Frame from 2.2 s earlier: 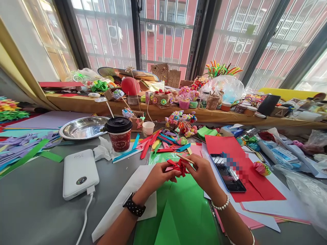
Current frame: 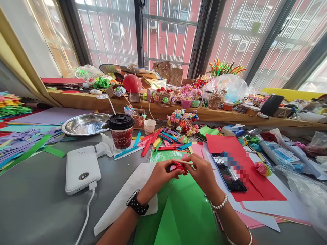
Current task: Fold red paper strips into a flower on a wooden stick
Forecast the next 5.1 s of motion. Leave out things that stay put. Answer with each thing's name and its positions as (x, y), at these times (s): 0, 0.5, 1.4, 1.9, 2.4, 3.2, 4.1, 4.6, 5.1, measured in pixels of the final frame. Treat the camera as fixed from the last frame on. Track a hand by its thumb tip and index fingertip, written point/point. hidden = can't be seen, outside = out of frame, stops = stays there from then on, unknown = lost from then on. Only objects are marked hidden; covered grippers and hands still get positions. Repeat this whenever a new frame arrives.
red and pink paper flower: (178, 167) (176, 169) (176, 170) (174, 170) (172, 168) (170, 167) (171, 166) (175, 153) (177, 158)
wooden stick: (188, 163) (191, 173) (191, 174) (191, 178) (189, 178) (184, 182) (186, 182) (197, 165) (191, 171)
left hand: (185, 171)/(184, 168) (175, 158)/(179, 158) (177, 160)/(177, 159) (175, 158)/(175, 161) (174, 157)/(173, 158) (173, 158)/(170, 160) (173, 158)/(170, 158) (172, 159)/(169, 158) (177, 165)/(174, 145)
right hand: (185, 162)/(183, 163) (183, 166)/(179, 165) (186, 165)/(181, 163) (183, 168)/(179, 167) (182, 168)/(178, 168) (178, 171)/(176, 172) (179, 172)/(176, 172) (185, 163)/(184, 162) (184, 165)/(180, 166)

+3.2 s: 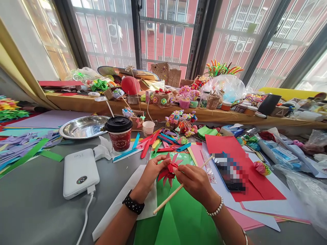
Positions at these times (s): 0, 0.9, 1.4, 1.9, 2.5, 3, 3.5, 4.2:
red and pink paper flower: (169, 169) (170, 169) (174, 155) (176, 160) (175, 161) (176, 163) stops
wooden stick: (183, 184) (185, 184) (196, 167) (190, 172) (189, 176) (192, 174) (192, 170) (194, 167)
left hand: (172, 160)/(170, 162) (172, 159)/(169, 160) (171, 161)/(168, 160) (176, 167)/(173, 147) (178, 169)/(177, 155) (179, 171)/(177, 163) (180, 172)/(177, 167) (179, 171)/(178, 161)
right hand: (178, 173)/(175, 174) (178, 174)/(175, 174) (184, 164)/(183, 164) (183, 167)/(179, 168) (180, 168)/(178, 168) (181, 166)/(180, 169) (184, 165)/(182, 169) (183, 166)/(182, 167)

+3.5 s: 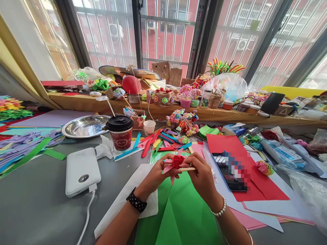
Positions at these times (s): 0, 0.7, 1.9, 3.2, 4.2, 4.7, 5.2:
red and pink paper flower: (176, 163) (177, 163) (177, 163) (181, 156) (177, 161) stops
left hand: (181, 170)/(178, 165) (179, 169)/(179, 160) (179, 171)/(180, 165) (179, 167)/(176, 150) (175, 167)/(178, 166) (173, 165)/(176, 165) (174, 166)/(178, 167)
right hand: (184, 163)/(183, 168) (184, 164)/(183, 166) (184, 166)/(183, 169) (184, 162)/(182, 164) (178, 166)/(177, 168) (178, 166)/(176, 167) (177, 166)/(178, 169)

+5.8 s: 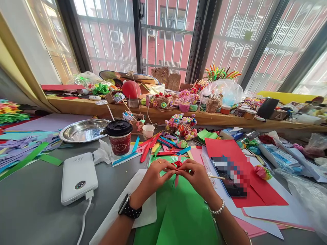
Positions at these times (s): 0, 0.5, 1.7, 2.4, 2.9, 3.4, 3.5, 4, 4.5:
red and pink paper flower: (177, 166) (176, 167) (174, 168) (175, 168) (176, 165) (170, 169) stops
wooden stick: (196, 175) (195, 174) (194, 173) (192, 177) (195, 173) (188, 175) (188, 174) (185, 175) (184, 176)
left hand: (175, 172)/(177, 171) (173, 171)/(175, 171) (172, 169)/(176, 172) (173, 171)/(177, 173) (164, 158)/(164, 149) (170, 162)/(176, 166) (170, 162)/(176, 165) (172, 165)/(178, 160) (171, 166)/(176, 156)
right hand: (177, 171)/(177, 173) (176, 170)/(175, 172) (178, 170)/(174, 172) (177, 172)/(179, 174) (179, 168)/(178, 171) (175, 175)/(174, 177) (175, 174)/(175, 176) (175, 176)/(174, 178) (174, 178)/(175, 181)

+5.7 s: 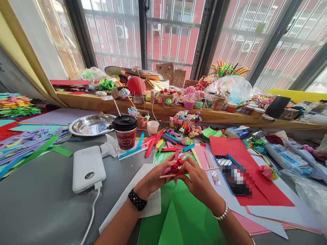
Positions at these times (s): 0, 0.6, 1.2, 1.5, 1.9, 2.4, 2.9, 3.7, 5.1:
left hand: (177, 162)/(181, 152) (177, 162)/(180, 152) (176, 161)/(181, 153) (177, 161)/(181, 152) (176, 161)/(182, 153) (176, 160)/(182, 159) (175, 157)/(181, 162) (177, 159)/(183, 160) (175, 160)/(180, 165)

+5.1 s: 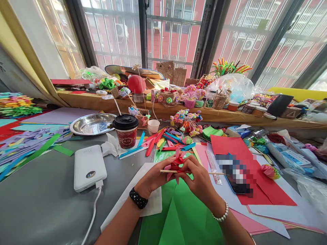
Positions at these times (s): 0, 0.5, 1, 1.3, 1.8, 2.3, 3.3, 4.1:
red and pink paper flower: (177, 164) (177, 164) (177, 164) (178, 165) (177, 164) (178, 167) (177, 166) (175, 170)
wooden stick: (193, 172) (193, 173) (194, 174) (195, 173) (197, 165) (195, 168) (203, 159) (200, 162)
left hand: (176, 159)/(180, 164) (176, 159)/(181, 165) (178, 159)/(182, 163) (179, 161)/(184, 162) (175, 155)/(182, 156) (177, 157)/(186, 161) (171, 158)/(179, 147) (181, 183)/(183, 166)
right hand: (179, 171)/(183, 175) (179, 172)/(183, 175) (178, 171)/(184, 176) (180, 169)/(182, 172) (185, 169)/(183, 164) (185, 168)/(183, 170) (190, 162)/(191, 163) (188, 167)/(190, 169)

